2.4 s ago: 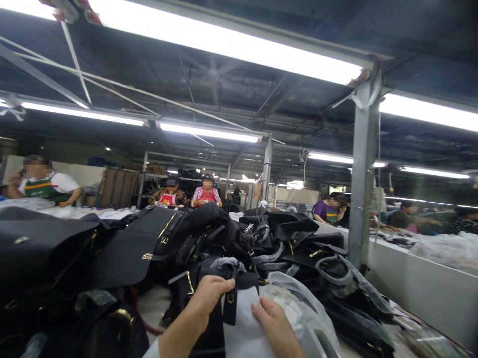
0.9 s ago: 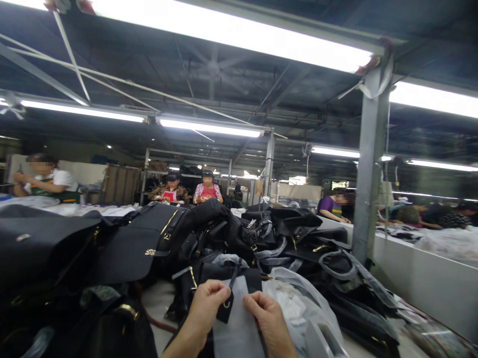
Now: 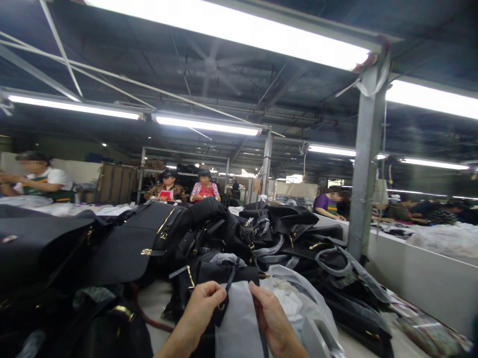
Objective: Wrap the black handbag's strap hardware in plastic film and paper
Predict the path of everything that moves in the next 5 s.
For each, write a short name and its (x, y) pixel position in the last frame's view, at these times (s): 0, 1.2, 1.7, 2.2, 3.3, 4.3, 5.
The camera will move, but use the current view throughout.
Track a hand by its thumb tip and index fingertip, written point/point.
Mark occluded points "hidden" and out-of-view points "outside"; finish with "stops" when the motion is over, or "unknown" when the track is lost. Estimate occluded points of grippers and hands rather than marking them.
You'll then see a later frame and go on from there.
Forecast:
translucent white wrapping sheet: (238, 322) (241, 320) (241, 320) (241, 320) (239, 312) (236, 305) (235, 308)
white plastic bag of wrapping papers: (297, 306) (287, 301) hidden hidden (293, 304) stops
left hand: (231, 288)/(221, 302) (228, 287)/(223, 301) (229, 286)/(223, 302) (231, 287)/(224, 301) (234, 286)/(225, 302) (228, 295)/(226, 297) (220, 303)/(232, 295)
right hand: (248, 282)/(245, 299) (311, 287)/(305, 287) unknown

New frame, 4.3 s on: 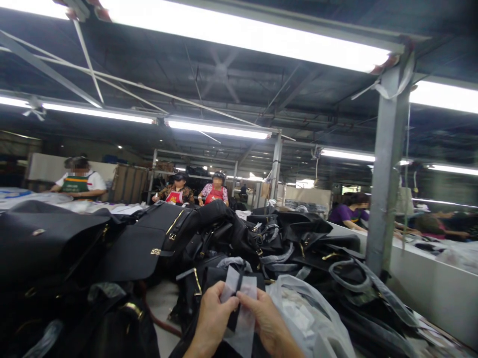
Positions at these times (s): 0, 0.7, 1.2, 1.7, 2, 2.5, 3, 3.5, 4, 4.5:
translucent white wrapping sheet: (243, 312) (243, 315) (246, 317) (245, 320) (242, 319) (241, 305) (233, 304) (236, 304) (236, 316) (241, 315)
black handbag with strap and gold hardware: (231, 321) (227, 317) (226, 335) (225, 321) (225, 322) (224, 321) (225, 324) (230, 339) stops
left hand: (235, 301)/(233, 304) (227, 308)/(239, 302) (243, 292)/(237, 306) (243, 313)/(244, 308) (239, 315)/(240, 312) (241, 309)/(242, 307) (237, 311)/(237, 307) (243, 311)/(242, 314) (239, 326)/(249, 320) (238, 331)/(231, 336)
right hand: (235, 292)/(234, 289) (237, 280)/(237, 294) (239, 285)/(242, 294) unknown

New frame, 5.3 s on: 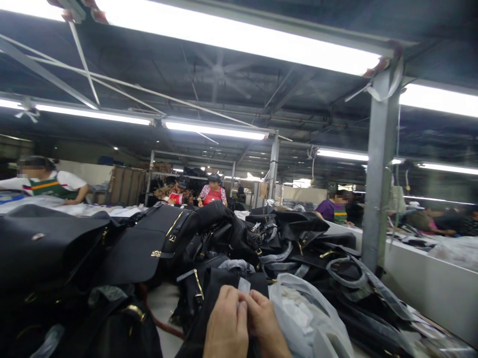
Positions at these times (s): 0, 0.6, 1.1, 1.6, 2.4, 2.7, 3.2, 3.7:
translucent white wrapping sheet: (243, 288) (242, 304) (239, 307) (242, 304) (242, 299) (241, 297) (242, 304) (234, 323)
black handbag with strap and gold hardware: (233, 320) (240, 331) (238, 337) (239, 335) (239, 339) (239, 341) (243, 352) (243, 351)
left hand: (239, 304)/(244, 314) (249, 297)/(248, 299) (245, 297)/(243, 301) (246, 297)/(243, 300) (239, 299)/(243, 306) (244, 297)/(247, 309) (249, 298)/(245, 312) (250, 297)/(246, 308)
right hand: (237, 291)/(250, 308) (240, 289)/(247, 315) (241, 291)/(245, 305) (239, 297)/(245, 302) (240, 295)/(243, 302) (241, 290)/(247, 302) (245, 294)/(250, 301) outside

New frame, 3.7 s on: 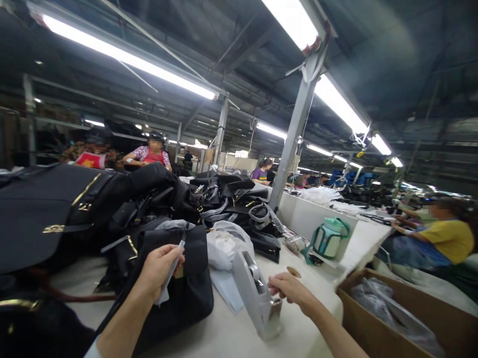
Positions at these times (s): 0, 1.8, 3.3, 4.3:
translucent white wrapping sheet: (170, 271) (182, 256) (181, 259) (176, 278)
black handbag with strap and gold hardware: (178, 288) (177, 276) (166, 281) (164, 280)
left hand: (187, 247)/(183, 256) (185, 252)/(187, 262) (183, 253)/(174, 255) (181, 256)/(176, 259)

